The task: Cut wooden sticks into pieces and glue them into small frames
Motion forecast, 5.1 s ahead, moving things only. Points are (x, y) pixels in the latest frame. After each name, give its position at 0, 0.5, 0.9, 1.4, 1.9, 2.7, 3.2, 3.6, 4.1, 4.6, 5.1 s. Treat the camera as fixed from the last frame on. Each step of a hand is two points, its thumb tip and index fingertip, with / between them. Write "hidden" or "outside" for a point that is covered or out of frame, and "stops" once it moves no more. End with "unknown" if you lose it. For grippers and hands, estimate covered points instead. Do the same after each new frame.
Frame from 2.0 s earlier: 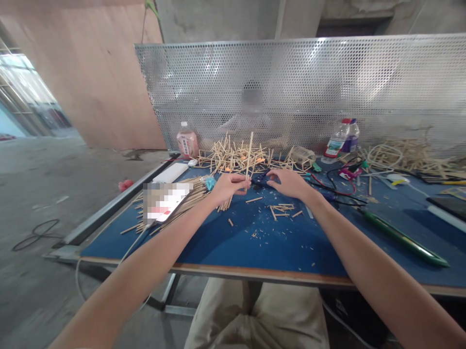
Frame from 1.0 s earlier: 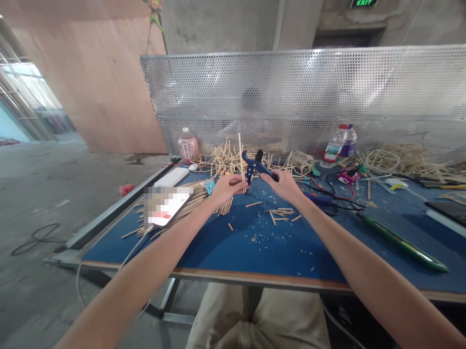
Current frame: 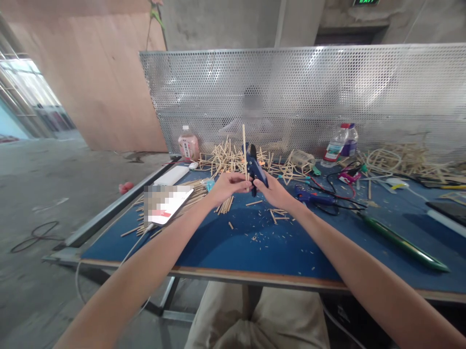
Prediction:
dark blue cutting pliers: (255, 169) (268, 170) (267, 177) (268, 181) (267, 184) (266, 184) (262, 183) (261, 181) stops
bunch of wooden sticks: (245, 160) (242, 161) (247, 167) (248, 171) (249, 174) (248, 174) (247, 173) (246, 170) stops
right hand: (253, 180)/(249, 175) (274, 179)/(276, 177) (275, 185)/(274, 179) (272, 189)/(272, 182) (270, 190)/(271, 187) (265, 190)/(273, 191) (260, 187)/(273, 193) (260, 185)/(271, 191) stops

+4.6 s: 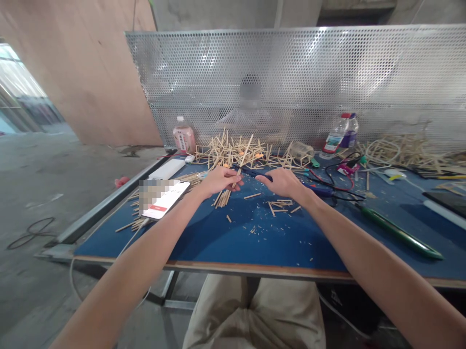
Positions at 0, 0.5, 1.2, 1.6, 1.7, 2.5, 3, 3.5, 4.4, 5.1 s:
dark blue cutting pliers: (256, 174) (255, 173) (259, 160) (253, 178) (254, 178) (257, 155) (258, 156) (259, 165) (259, 175) (258, 175)
bunch of wooden sticks: (242, 163) (242, 162) (229, 165) (220, 154) (218, 154) (243, 171) (241, 169) (236, 167) (240, 177) (239, 178)
left hand: (244, 179)/(244, 181) (243, 176)/(244, 179) (233, 160)/(234, 160) (225, 151)/(224, 151) (222, 150)/(222, 150) (249, 172)/(249, 171) (246, 170)/(247, 170) (239, 169)/(240, 169) (245, 180)/(246, 178) (244, 178)/(245, 180)
right hand: (255, 176)/(268, 187) (255, 175)/(269, 185) (261, 171)/(267, 173) (257, 185)/(262, 183) (258, 185)/(263, 184) (249, 172)/(252, 176) (253, 168)/(255, 176) (262, 174)/(264, 170) (259, 186)/(266, 189) (259, 183)/(265, 186)

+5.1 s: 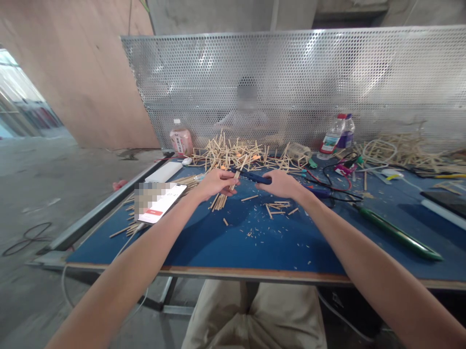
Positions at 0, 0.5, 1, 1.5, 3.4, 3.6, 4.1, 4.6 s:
dark blue cutting pliers: (255, 177) (253, 177) (250, 177) (247, 171) (258, 159) (263, 155) (250, 164) (249, 170)
bunch of wooden sticks: (235, 180) (234, 181) (231, 179) (229, 176) (253, 179) (251, 180) (247, 184) (246, 184)
left hand: (240, 181)/(241, 182) (239, 181)/(239, 182) (235, 180)/(236, 180) (235, 175)/(236, 177) (260, 182)/(258, 177) (254, 183)/(251, 183) (251, 186)/(252, 186) (251, 190)/(250, 190)
right hand: (255, 185)/(262, 188) (252, 183)/(264, 189) (247, 182)/(257, 187) (248, 177)/(261, 186) (262, 170)/(264, 172) (262, 168)/(264, 175) (250, 179)/(252, 182) (246, 185)/(249, 185)

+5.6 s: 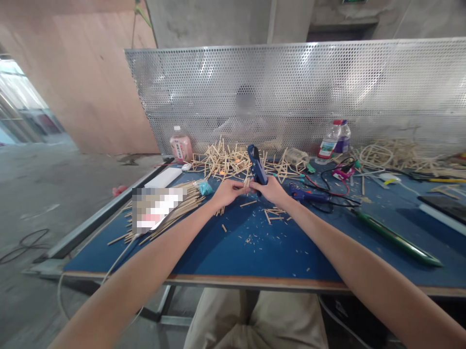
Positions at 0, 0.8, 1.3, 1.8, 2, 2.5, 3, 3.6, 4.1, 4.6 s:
left hand: (250, 189)/(250, 192) (252, 199)/(246, 201) (252, 199)/(243, 203) (252, 199)/(243, 203) (252, 197)/(251, 193) (251, 196)/(246, 200) (249, 192)/(243, 198) (251, 195)/(244, 201) (246, 193)/(244, 197) (247, 193)/(246, 196)
right hand: (249, 184)/(250, 185) (248, 187)/(249, 188) (248, 189)/(247, 185) (247, 189)/(247, 188) (247, 190)/(248, 188) (247, 189)/(248, 188) (250, 183)/(252, 182) (250, 186)/(253, 184) (263, 179)/(264, 176) (266, 179)/(266, 176)

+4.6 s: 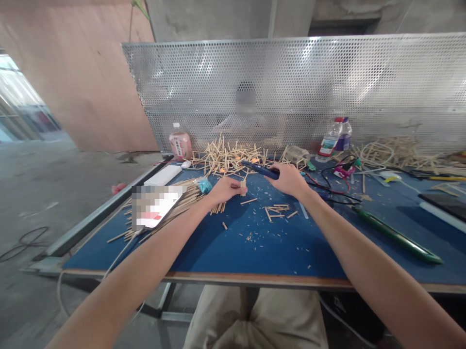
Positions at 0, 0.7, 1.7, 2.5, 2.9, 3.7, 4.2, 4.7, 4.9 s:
dark blue cutting pliers: (261, 171) (258, 180) (258, 182) (258, 182) (258, 181) (252, 177) (254, 170) (257, 167) (258, 169)
bunch of wooden sticks: (243, 186) (242, 189) (239, 189) (239, 189) (239, 187) (236, 185) (237, 184) (243, 193) (246, 195)
left hand: (247, 191)/(246, 193) (247, 191)/(244, 195) (244, 192)/(239, 196) (244, 193)/(237, 197) (245, 190)/(237, 195) (242, 187)/(236, 192) (242, 187)/(241, 189) (247, 197)/(239, 200) (250, 201)/(244, 201)
right hand: (267, 176)/(267, 173) (267, 184)/(263, 177) (261, 189)/(266, 190) (262, 190)/(265, 190) (256, 187)/(267, 187) (250, 182)/(270, 191) (254, 174)/(271, 187) (257, 172)/(273, 184) (257, 172)/(273, 185)

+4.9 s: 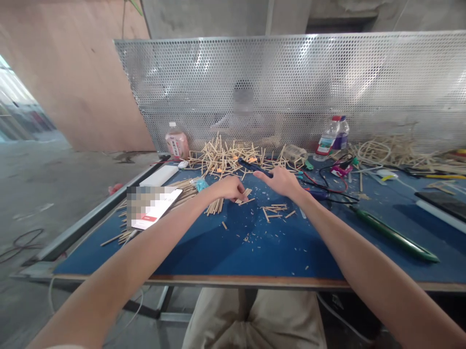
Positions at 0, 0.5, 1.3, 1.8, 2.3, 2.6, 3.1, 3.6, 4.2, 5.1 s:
dark blue cutting pliers: (255, 169) (253, 169) (253, 190) hidden hidden hidden hidden hidden hidden hidden
left hand: (247, 201)/(241, 202) (249, 208)/(243, 206) (245, 192)/(235, 196) (247, 192)/(241, 197) (247, 192)/(240, 198) (247, 194)/(241, 199) (248, 197)/(241, 200) stops
right hand: (254, 173)/(270, 185) (254, 174)/(267, 185) (248, 181)/(245, 184) (244, 189)/(244, 189) (245, 189)/(245, 189) (245, 190)/(248, 188) (246, 193)/(245, 189) (247, 191)/(244, 190) (248, 193)/(243, 187) (245, 189)/(244, 189)

